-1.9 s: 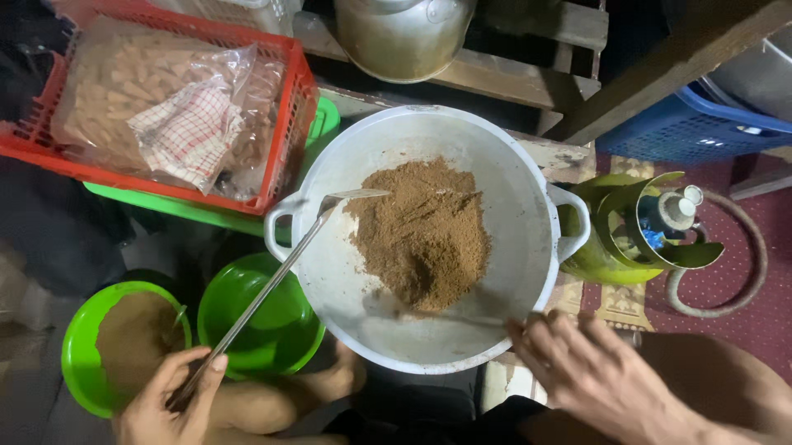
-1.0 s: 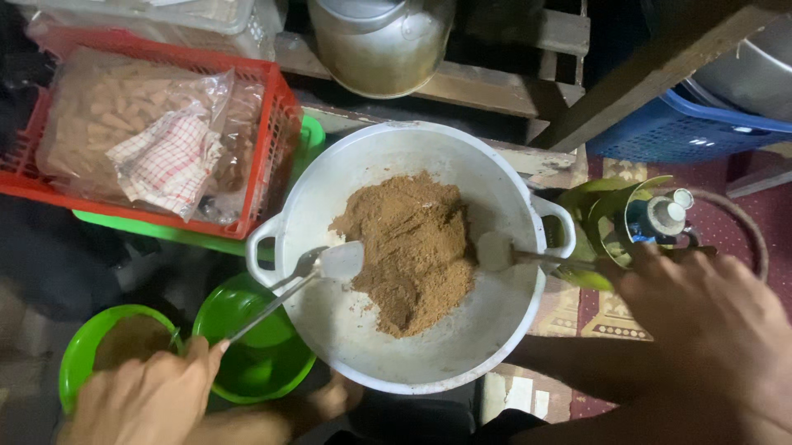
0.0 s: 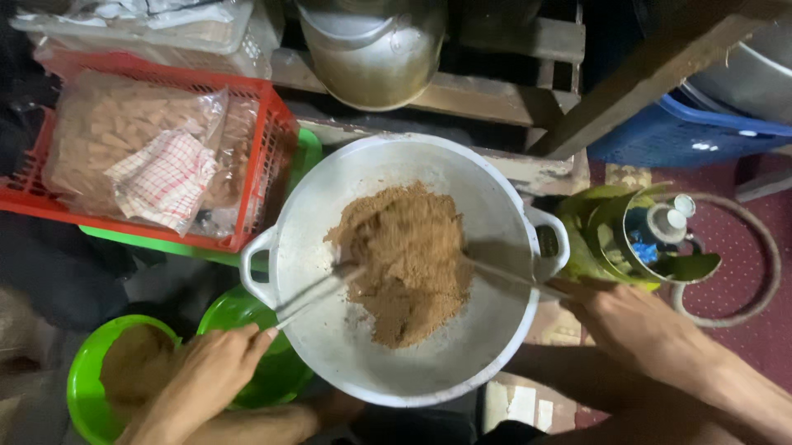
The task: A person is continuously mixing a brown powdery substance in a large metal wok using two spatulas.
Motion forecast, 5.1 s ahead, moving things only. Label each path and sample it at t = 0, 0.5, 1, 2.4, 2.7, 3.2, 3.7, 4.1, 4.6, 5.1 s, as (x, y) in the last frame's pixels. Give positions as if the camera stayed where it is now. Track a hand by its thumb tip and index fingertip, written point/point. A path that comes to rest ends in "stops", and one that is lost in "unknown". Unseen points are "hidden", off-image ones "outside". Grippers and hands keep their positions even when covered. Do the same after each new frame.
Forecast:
long-handled metal spatula: (312, 300) (291, 314) (315, 338) (303, 277) (311, 286) (260, 322) (296, 318) (324, 312) (328, 303) (286, 271)
long-handled metal spatula: (514, 279) (501, 227) (489, 225) (499, 293) (492, 283) (481, 223) (501, 232) (499, 260) (492, 261) (530, 291)
heap of brown powder: (403, 262) (398, 274) (395, 267) (396, 270) (394, 267) (388, 270) (392, 268) (398, 267) stops
left hand: (272, 336)/(250, 359) (241, 360)/(215, 377) (270, 355)/(231, 369) (277, 296)/(247, 314) (279, 310)/(254, 344) (205, 367)/(169, 390) (267, 329)/(236, 329) (305, 318)/(276, 330) (297, 345)/(276, 334) (241, 314)/(216, 332)
right hand: (602, 316)/(585, 312) (611, 276)/(551, 234) (559, 240)/(562, 250) (591, 302)/(563, 303) (593, 307)/(580, 321) (565, 251)/(539, 224) (610, 248)/(545, 228) (548, 273)/(532, 263) (600, 292)/(540, 266) (618, 303)/(588, 298)

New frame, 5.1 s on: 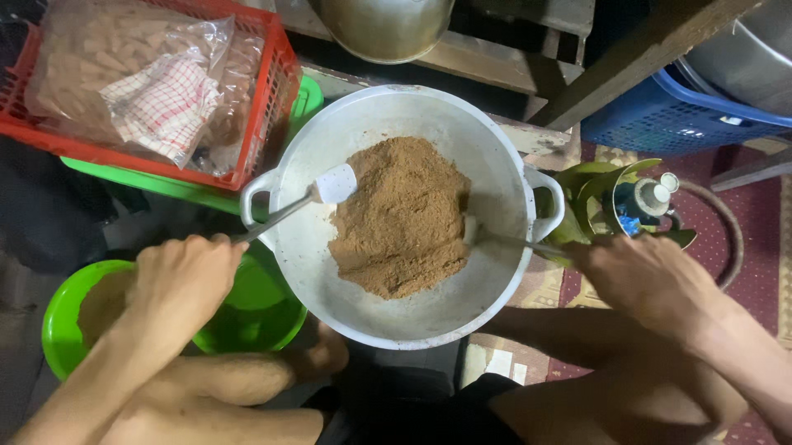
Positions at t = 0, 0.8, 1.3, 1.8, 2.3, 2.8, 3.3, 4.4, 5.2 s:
long-handled metal spatula: (287, 211) (288, 235) (284, 263) (307, 253) (302, 228) (278, 260) (311, 254) (310, 297) (335, 273)
long-handled metal spatula: (526, 244) (506, 192) (482, 207) (501, 244) (510, 253) (533, 229) (486, 270) (476, 258) (485, 253)
left hand: (241, 249)/(214, 266) (233, 283)/(206, 290) (227, 320)/(190, 328) (244, 301)/(214, 305) (243, 277)/(219, 278) (209, 311)/(185, 324) (269, 271)/(241, 297) (264, 346)/(237, 343) (296, 302)/(276, 308)
right hand: (607, 255)/(579, 251) (599, 222)/(561, 198) (568, 226)/(529, 200) (598, 284)/(548, 249) (610, 302)/(560, 263) (647, 285)/(599, 263) (561, 301)/(570, 319) (576, 319)/(526, 280) (527, 286)/(508, 255)

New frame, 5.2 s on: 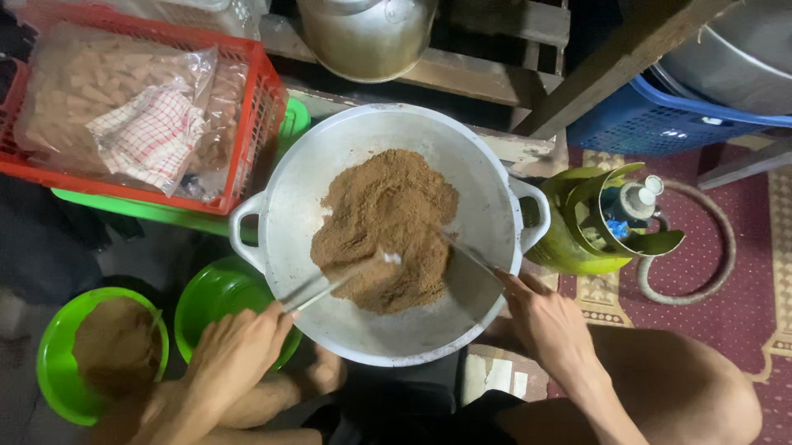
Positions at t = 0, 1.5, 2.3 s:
long-handled metal spatula: (328, 288) (295, 263) (270, 259)
long-handled metal spatula: (476, 261) (480, 256) (490, 219)
left hand: (290, 319)/(270, 326) (247, 306)/(224, 309) (215, 333)/(197, 326)
right hand: (519, 292)/(499, 262) (577, 302)/(534, 270) (545, 260)/(541, 246)

